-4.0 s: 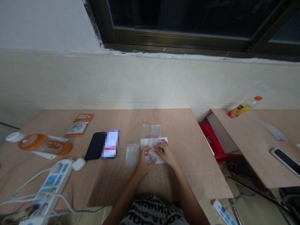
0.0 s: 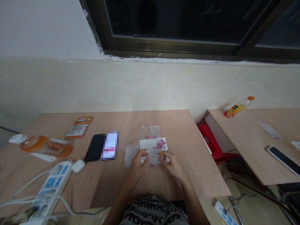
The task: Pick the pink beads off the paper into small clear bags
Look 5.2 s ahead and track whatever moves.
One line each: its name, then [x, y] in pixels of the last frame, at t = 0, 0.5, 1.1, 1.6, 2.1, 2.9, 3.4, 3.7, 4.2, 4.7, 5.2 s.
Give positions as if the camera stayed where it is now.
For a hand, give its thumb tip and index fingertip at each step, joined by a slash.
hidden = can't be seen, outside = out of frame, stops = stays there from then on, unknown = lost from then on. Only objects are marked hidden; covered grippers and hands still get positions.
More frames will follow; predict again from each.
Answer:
small clear zip bag: [153, 161] [154, 160] [154, 162] [154, 164] [154, 161] [149, 132] stops
small clear zip bag: [131, 155] [131, 155] [131, 155] [131, 155] [131, 155] [131, 155] [132, 151] [134, 150] [133, 150] [152, 154] [153, 154]
left hand: [147, 157]/[147, 150] [149, 157]/[150, 149] [151, 159]/[153, 150] [154, 159]/[157, 153] [156, 157]/[157, 152] [148, 126]/[151, 121] [136, 147]/[125, 141] [137, 148]/[127, 142] [137, 148]/[127, 140] [156, 156]/[149, 144] [156, 157]/[151, 144]
right hand: [159, 158]/[157, 156] [160, 156]/[159, 154] [158, 157]/[156, 151] [156, 157]/[156, 154] [158, 158]/[159, 154] [166, 156]/[165, 156] [165, 149]/[166, 150] [166, 148]/[166, 149] [166, 148]/[166, 149] [163, 150]/[162, 151] [159, 151]/[157, 151]

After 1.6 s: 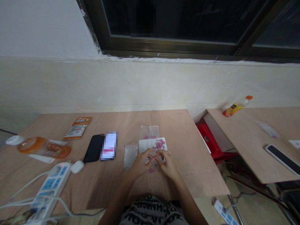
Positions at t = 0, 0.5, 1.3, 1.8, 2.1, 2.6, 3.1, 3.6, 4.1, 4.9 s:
small clear zip bag: [153, 164] [153, 161] [148, 132] stops
small clear zip bag: [130, 155] [130, 155] [130, 155] [131, 151] [133, 150] [132, 150] [151, 154] stops
left hand: [154, 159]/[156, 153] [155, 157]/[156, 152] [147, 126]/[150, 120] [135, 147]/[124, 141] [137, 149]/[126, 142] [136, 149]/[126, 140] [155, 156]/[149, 144] stops
right hand: [156, 157]/[155, 154] [157, 158]/[158, 154] [165, 155]/[164, 156] [165, 149]/[165, 149] [165, 148]/[165, 149] [165, 148]/[165, 149] [163, 150]/[162, 151] [158, 151]/[156, 151] [164, 148]/[164, 148] [159, 149]/[158, 151]

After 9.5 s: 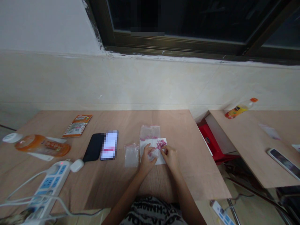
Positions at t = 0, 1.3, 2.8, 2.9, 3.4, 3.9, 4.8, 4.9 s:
right hand: [161, 149]/[161, 149] [160, 150]/[160, 151] [157, 153]/[156, 154] [156, 153]/[155, 154] [158, 157]/[156, 156] [161, 153]/[158, 152] [161, 154]/[161, 146] [160, 154]/[161, 146]

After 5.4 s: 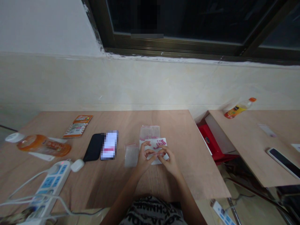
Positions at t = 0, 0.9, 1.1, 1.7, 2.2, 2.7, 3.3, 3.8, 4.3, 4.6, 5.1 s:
small clear zip bag: [155, 149] [144, 137] [145, 132] [150, 132] stops
small clear zip bag: [131, 156] [131, 156] [131, 156] [131, 156] [133, 150] [134, 150] [149, 151] stops
left hand: [157, 154]/[149, 144] [143, 132]/[136, 123] [142, 127]/[137, 119] [135, 129]/[132, 124] [138, 149]/[126, 143] [139, 150]/[132, 140] [152, 152]/[149, 142] stops
right hand: [159, 155]/[158, 147] [166, 147]/[166, 144] [166, 148]/[166, 145] [166, 147]/[166, 145] [166, 147]/[166, 146] [164, 147]/[164, 147] [164, 147]/[164, 148] [160, 148]/[159, 149] [166, 144]/[165, 144] stops

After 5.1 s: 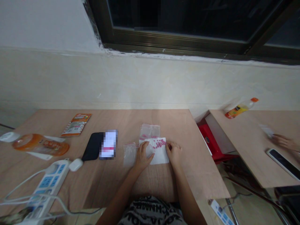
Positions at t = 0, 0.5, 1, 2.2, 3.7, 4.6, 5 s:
right hand: [167, 144]/[166, 144] [164, 144]/[164, 145] [159, 142]/[158, 142] [156, 144]/[156, 145] [166, 145]/[165, 145] [162, 145]/[161, 145] [165, 145]/[164, 145]

